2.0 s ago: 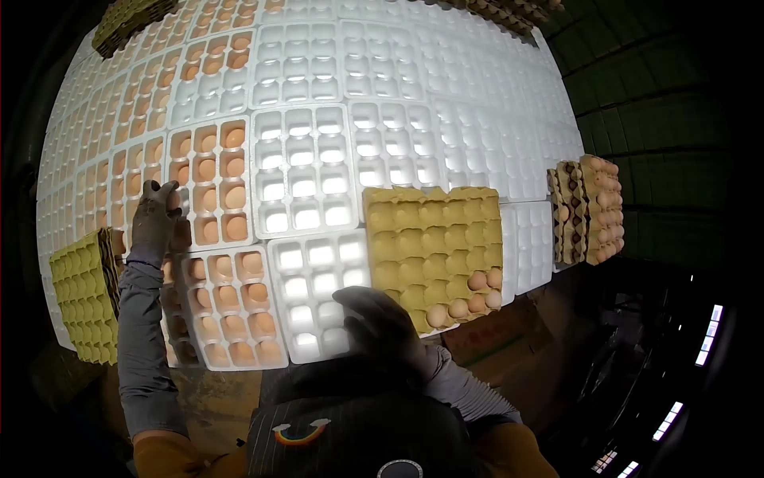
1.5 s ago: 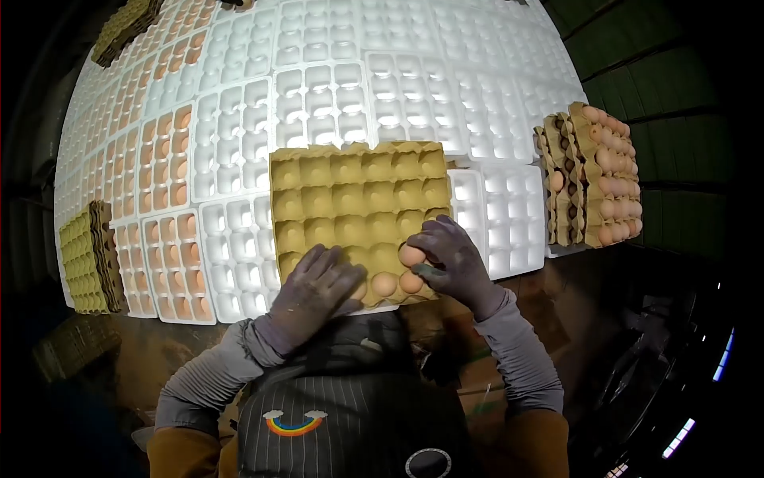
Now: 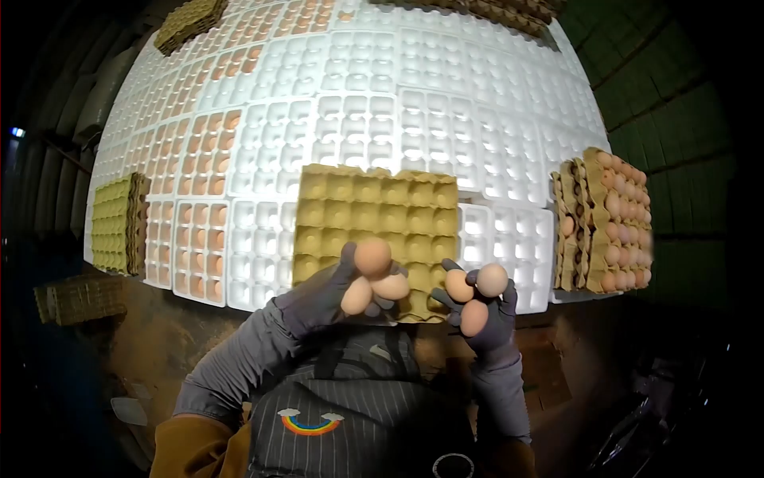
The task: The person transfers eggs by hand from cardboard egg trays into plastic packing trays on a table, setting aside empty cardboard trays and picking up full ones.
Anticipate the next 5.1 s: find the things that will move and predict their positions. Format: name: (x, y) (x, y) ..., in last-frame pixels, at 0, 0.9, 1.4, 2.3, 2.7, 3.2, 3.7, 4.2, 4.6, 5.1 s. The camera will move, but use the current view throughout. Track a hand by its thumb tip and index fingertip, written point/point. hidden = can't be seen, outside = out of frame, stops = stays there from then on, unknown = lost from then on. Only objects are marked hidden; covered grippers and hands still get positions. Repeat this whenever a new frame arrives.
yellow cardboard egg tray: (376, 233) (376, 233) (376, 233) (350, 177) (93, 206) (123, 220) (159, 212) (157, 219) stops
cardboard tray of brown eggs: (621, 221) (621, 221) (621, 221) (621, 221) (621, 221) (621, 221) (621, 221) (621, 221) (627, 222) (482, 236)
bunch of three brown eggs: (372, 277) (206, 100) (217, 93) (217, 93) (217, 93) (217, 93) (217, 93) hidden hidden hidden
bunch of three brown eggs: (475, 294) (235, 90) (234, 89) (234, 89) (234, 89) (234, 89) (234, 89) hidden hidden hidden
left hand: (380, 258)/(398, 283) (209, 95)/(211, 85) (209, 76)/(211, 64) (219, 261)/(199, 228) (94, 260)/(88, 255) (127, 262)/(123, 257) (150, 261)/(136, 260) (595, 211)/(569, 199) (598, 203)/(578, 201) (423, 234)/(413, 222)
right hand: (494, 280)/(462, 280) (229, 85)/(233, 74) (236, 73)/(231, 58) (414, 249)/(429, 206) (162, 282)/(166, 236) (223, 283)/(230, 251) (360, 306)/(374, 269) (659, 230)/(649, 222) (675, 229)/(663, 213) (552, 234)/(534, 229)

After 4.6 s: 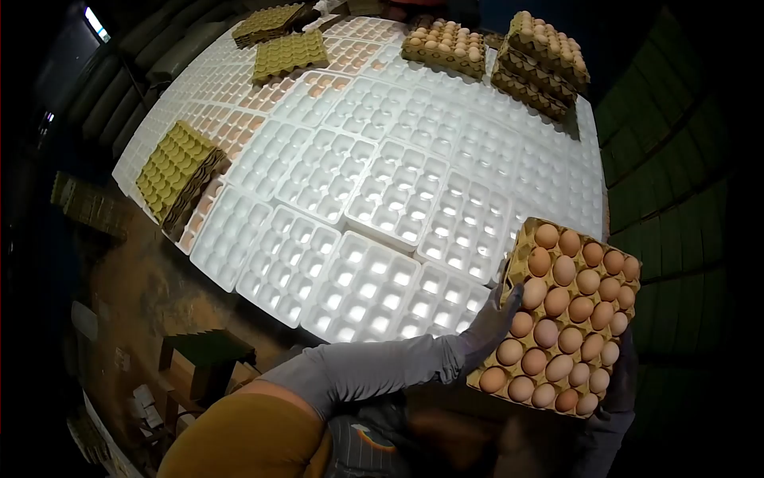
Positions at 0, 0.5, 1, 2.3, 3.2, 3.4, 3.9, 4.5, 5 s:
cardboard tray of brown eggs: (561, 318) (381, 278) stops
bunch of three brown eggs: (540, 262) (540, 262) (368, 245) (337, 254) (193, 249) (208, 236) stops
bunch of three brown eggs: (565, 270) (565, 270) (383, 243) (365, 262) (235, 274) (218, 265) (232, 256) stops
bunch of three brown eggs: (509, 353) (509, 353) (509, 353) (509, 353) (509, 353) (509, 353) (509, 353) (345, 320) (308, 285)
bunch of three brown eggs: (534, 361) (534, 361) (534, 361) (534, 361) (534, 361) (534, 361) (534, 361) (389, 306) (376, 325)
left hand: (520, 284)/(511, 282) (317, 248)/(327, 242) (354, 208)/(368, 195) (326, 257)/(334, 241) (190, 260)/(189, 244) (201, 246)/(206, 230) (222, 244)/(224, 221) (319, 283)/(333, 271) (292, 247)/(304, 257)
right hand: (627, 341)/(619, 319) (449, 298)/(441, 291) (373, 213)/(381, 194) (357, 271)/(367, 257) (225, 279)/(225, 259) (202, 270)/(200, 256) (223, 262)/(222, 242) (342, 284)/(352, 265) (336, 310)/(347, 293)

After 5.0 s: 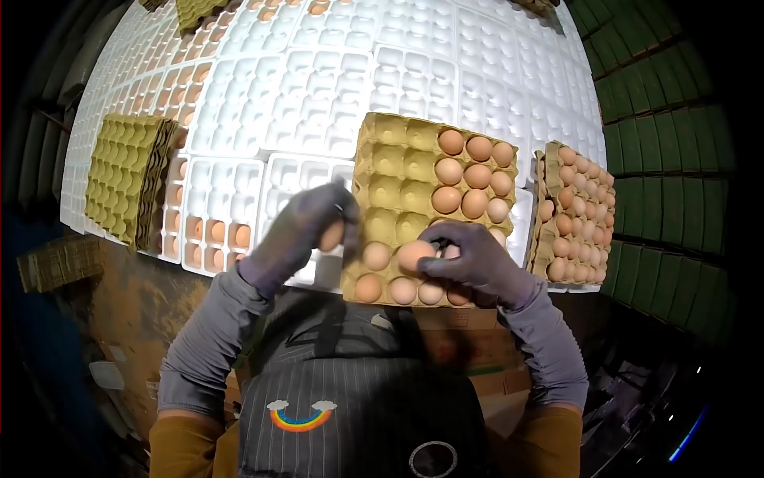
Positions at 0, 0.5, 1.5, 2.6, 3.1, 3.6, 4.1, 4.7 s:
bunch of three brown eggs: (337, 237) (359, 259) (187, 185) (205, 183) stops
bunch of three brown eggs: (419, 253) (416, 276) (226, 192) (241, 190) stops
bunch of three brown eggs: (457, 164) (457, 164) (457, 164) (458, 153) (455, 167) (480, 161) (396, 164) (187, 133)
bunch of three brown eggs: (495, 160) (495, 160) (495, 160) (486, 145) (510, 156) (501, 176) (507, 181) (239, 127)
left hand: (354, 208)/(363, 214) (370, 301)/(379, 277) (190, 197)/(188, 175) (462, 153)/(473, 131) (459, 185)/(453, 153) (483, 174)/(492, 163) (392, 150)/(410, 155) (192, 139)/(191, 126)
right hand: (426, 267)/(422, 239) (415, 297)/(420, 271) (210, 204)/(204, 193) (497, 148)/(498, 124) (519, 157)/(527, 164) (502, 196)/(510, 172) (531, 161)/(488, 158) (231, 140)/(231, 117)

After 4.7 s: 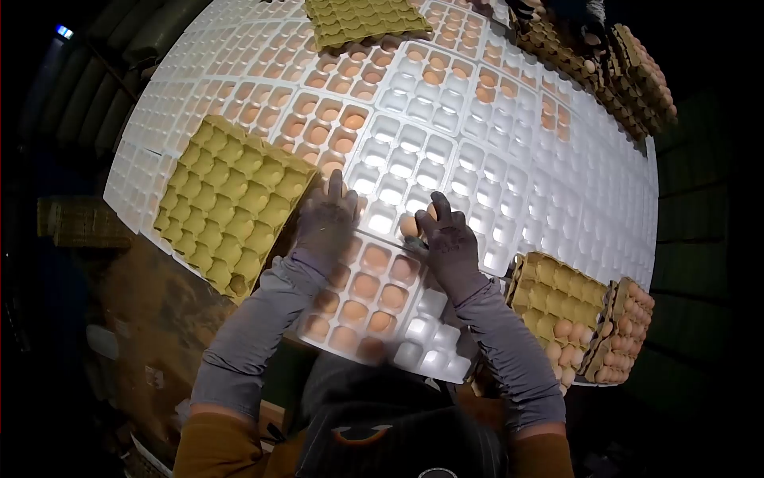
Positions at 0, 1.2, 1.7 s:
bunch of three brown eggs: (349, 201) (404, 213) (404, 213)
left hand: (351, 209)/(350, 192) (569, 342)/(581, 324) (568, 362)/(562, 346)
right hand: (412, 237)/(419, 212) (579, 338)/(589, 321) (587, 340)/(593, 337)

